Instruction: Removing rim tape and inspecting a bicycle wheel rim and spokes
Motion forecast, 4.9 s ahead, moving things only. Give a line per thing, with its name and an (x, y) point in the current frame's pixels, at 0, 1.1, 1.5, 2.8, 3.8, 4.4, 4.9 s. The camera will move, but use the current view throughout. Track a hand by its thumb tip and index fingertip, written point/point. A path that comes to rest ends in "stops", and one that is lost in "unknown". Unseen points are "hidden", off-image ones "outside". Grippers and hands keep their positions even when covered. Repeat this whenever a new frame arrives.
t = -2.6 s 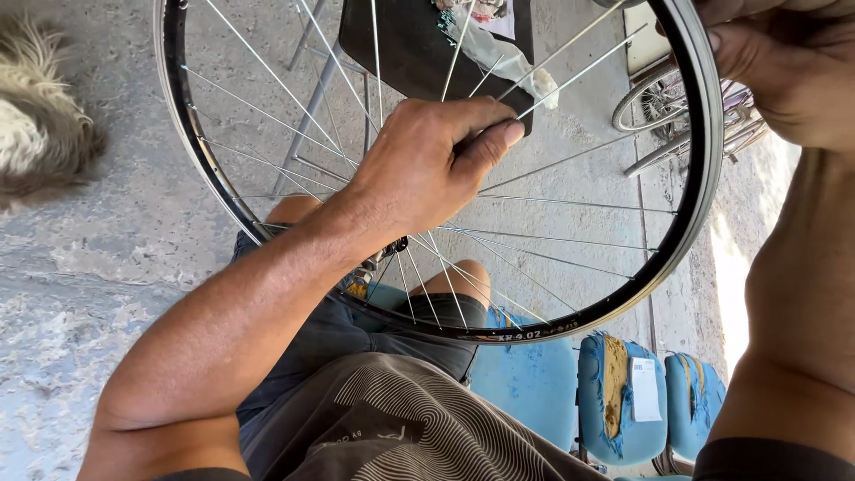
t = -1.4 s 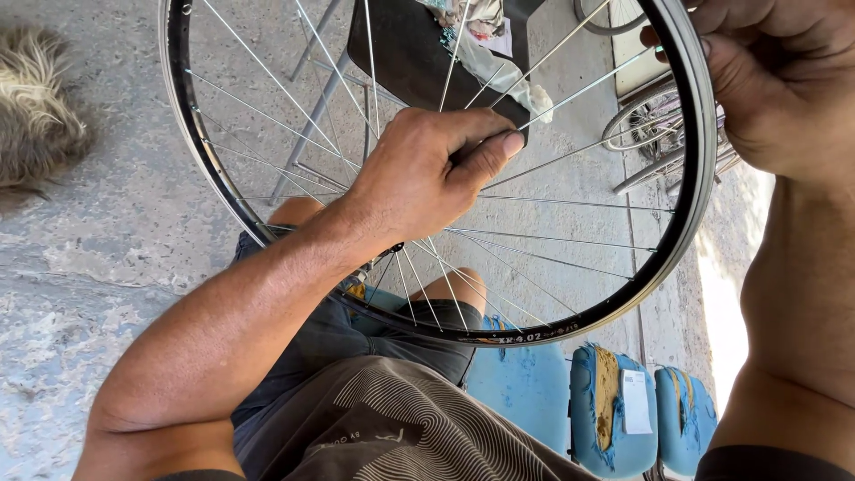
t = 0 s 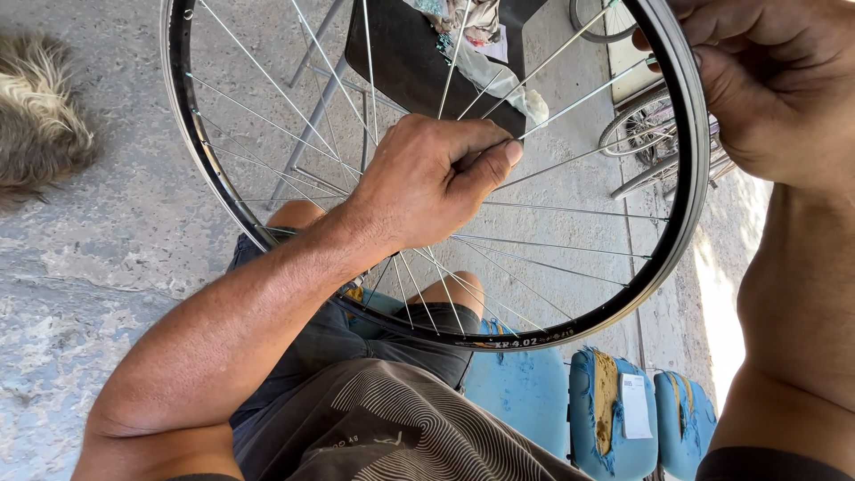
black and silver spoked bicycle wheel: (432, 126) (422, 119) (443, 141) (438, 144) (433, 140) (446, 123) (466, 152)
left hand: (514, 150)/(467, 181) (579, 17)/(558, 4) (579, 1)/outside (571, 12)/outside outside (446, 107)/(444, 87) (416, 198)/(405, 182)
right hand: (666, 46)/(662, 37) (598, 35)/outside (599, 37)/outside (606, 37)/outside (602, 32)/outside (604, 67)/outside (613, 90)/(636, 123)

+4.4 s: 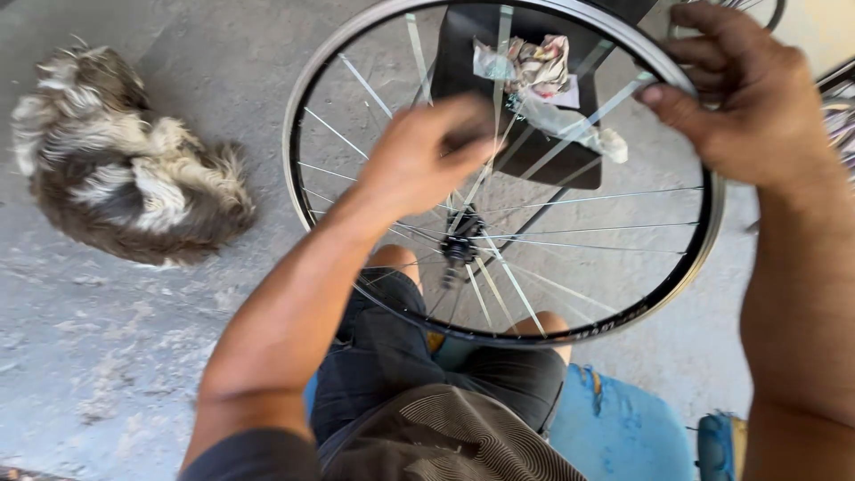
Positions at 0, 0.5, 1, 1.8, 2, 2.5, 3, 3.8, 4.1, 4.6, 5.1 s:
black and silver spoked bicycle wheel: (501, 167) (530, 191) (550, 203) (574, 208) (523, 158) (418, 113) (435, 107) (469, 128) (451, 135) (427, 140) (424, 136)
small metal spoke nipple: hidden hidden hidden hidden hidden hidden hidden (726, 79) (686, 58) hidden hidden
left hand: (495, 154)/(495, 138) (486, 235)/(475, 221) (521, 241)/(504, 231) (583, 189)/(583, 192) (544, 150)/(546, 147) (407, 115)/(415, 118) (430, 110)/(436, 113) (532, 157)/(532, 164) (528, 168)/(525, 177) (511, 166)/(508, 180) (516, 169)/(510, 186)
right hand: (645, 101)/(671, 22) (676, 118)/(712, 147) (700, 152)/(730, 187) (753, 201)/(734, 212) (763, 186)/(690, 187) (519, 128)/(514, 120) (529, 114)/(517, 118) (724, 85)/(742, 57) (686, 64)/(711, 30) (664, 59)/(676, 4) (658, 53)/(675, 33)

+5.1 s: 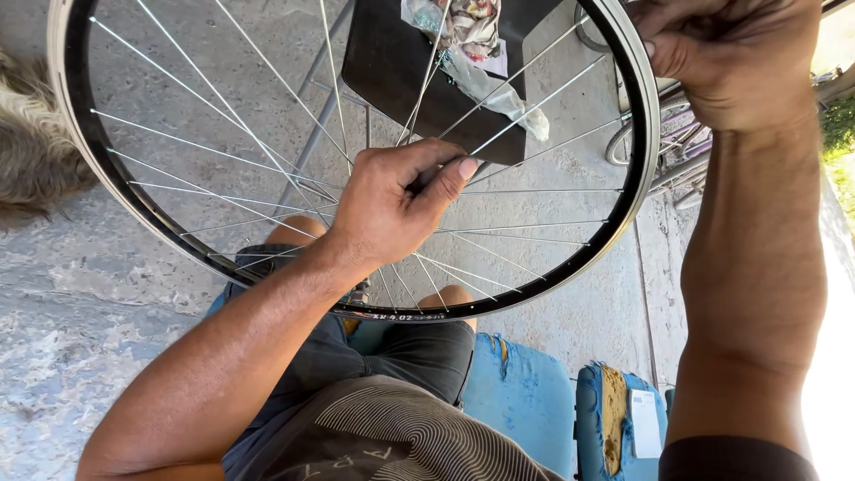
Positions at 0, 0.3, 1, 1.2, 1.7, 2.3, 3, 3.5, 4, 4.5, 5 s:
black and silver spoked bicycle wheel: (354, 110) (354, 113) (340, 112) (320, 109) (332, 111) (364, 116) (349, 114) (354, 117) (342, 116) (330, 116) (351, 118)
small metal spoke nipple: hidden hidden hidden hidden (675, 250) (709, 57) hidden hidden hidden hidden hidden
left hand: (469, 166)/(459, 183) (465, 162)/(463, 169) (450, 155)/(448, 168) (431, 149)/(432, 156) (435, 139)/(436, 145) (476, 175)/(470, 187) (463, 174)/(457, 188) (468, 171)/(460, 187) (453, 173)/(447, 190) (446, 171)/(439, 191) (496, 136)/(479, 164)
right hand: (626, 46)/(644, 26) (630, 60)/(651, 21) outside (724, 75)/(728, 70) (680, 267)/(691, 244) (698, 70)/(747, 48) (657, 80)/(701, 46) (645, 87)/(671, 57) (652, 81)/(693, 28) (637, 78)/(665, 28) (596, 80)/(632, 40)

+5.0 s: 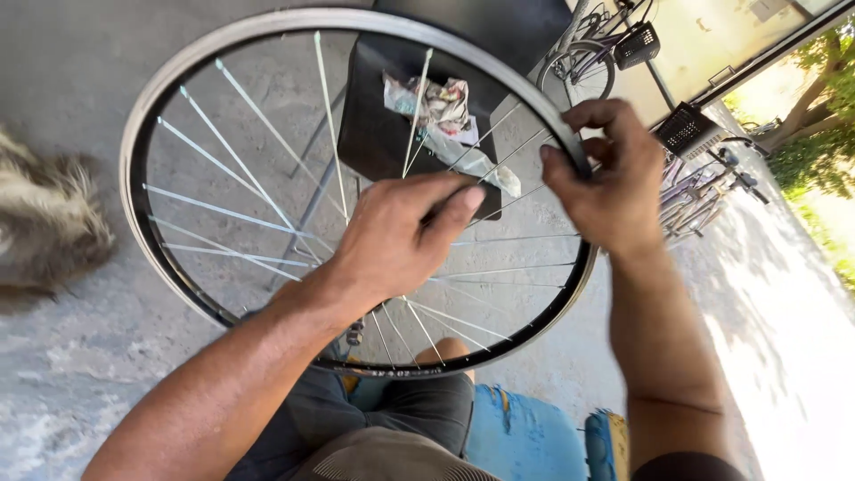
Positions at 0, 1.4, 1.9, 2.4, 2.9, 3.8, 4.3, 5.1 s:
black and silver spoked bicycle wheel: (361, 191) (383, 217) (396, 218) (416, 249) (425, 192) (406, 210) (407, 221) (388, 229)
left hand: (475, 197)/(465, 220) (458, 166)/(460, 140) (439, 120)/(417, 106) (416, 116)/(403, 86) (475, 103)/(447, 89) (470, 109)/(446, 92) (475, 100)/(451, 93) (473, 102)/(460, 89)
right hand: (550, 151)/(571, 122) (505, 145)/(510, 91) (463, 137)/(481, 76) (435, 139)/(450, 131) (514, 106)/(510, 65) (517, 104)/(505, 65) (518, 108)/(519, 62) (518, 106)/(520, 59)

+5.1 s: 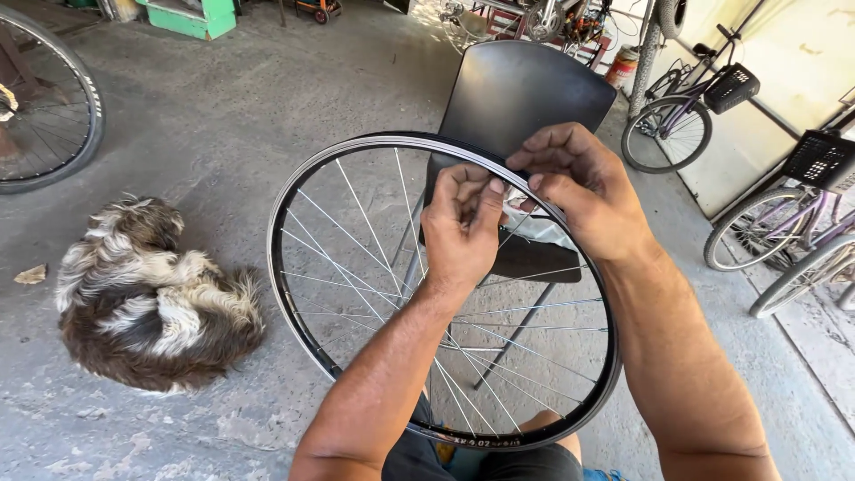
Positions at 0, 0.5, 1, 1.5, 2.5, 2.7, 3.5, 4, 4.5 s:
black and silver spoked bicycle wheel: (444, 290) (446, 291) (472, 280) (514, 290) (436, 244) (407, 225) (425, 235) (435, 253) (422, 262)
left hand: (497, 185)/(487, 178) (491, 187)/(487, 180) (442, 312)/(425, 305) (471, 301)/(467, 290) (423, 220)/(438, 226) (400, 217)/(415, 223) (429, 225)/(440, 231) (463, 236)/(473, 244) (476, 250)/(484, 261)
right hand: (532, 182)/(529, 149) (539, 180)/(537, 150) (557, 209)/(564, 173) (626, 236)/(626, 223) (549, 238)/(543, 232) (508, 233)/(507, 227) (498, 208)/(498, 205) (583, 175)/(585, 165) (563, 179)/(565, 167)

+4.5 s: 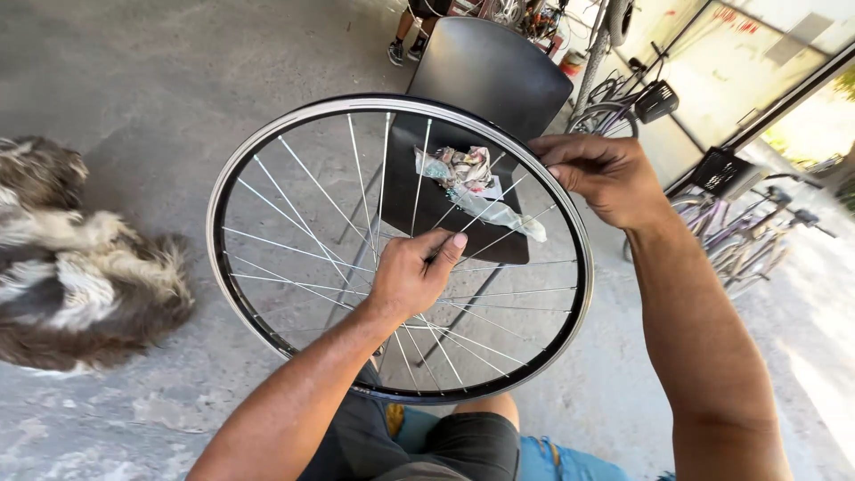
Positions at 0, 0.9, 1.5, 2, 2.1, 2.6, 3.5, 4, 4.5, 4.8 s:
black and silver spoked bicycle wheel: (398, 249) (384, 235) (374, 233) (374, 242) (374, 244) (386, 248) (383, 246) (398, 247) (412, 236) (415, 236)
left hand: (455, 239)/(461, 250) (458, 241)/(453, 257) (446, 243)/(446, 257) (441, 238)/(446, 255) (444, 235)/(451, 242) (473, 204)/(485, 185) (467, 212)/(474, 186) (491, 177)/(483, 165) (502, 172)/(492, 148) (502, 175)/(497, 161)
right hand: (545, 173)/(548, 162) (545, 172)/(541, 159) (538, 170)/(529, 156) (538, 169)/(527, 164) (543, 170)/(527, 167) (507, 180)/(517, 164) (507, 183)/(515, 162) (511, 174)/(512, 151) (526, 172)/(524, 144) (528, 174)/(523, 145)

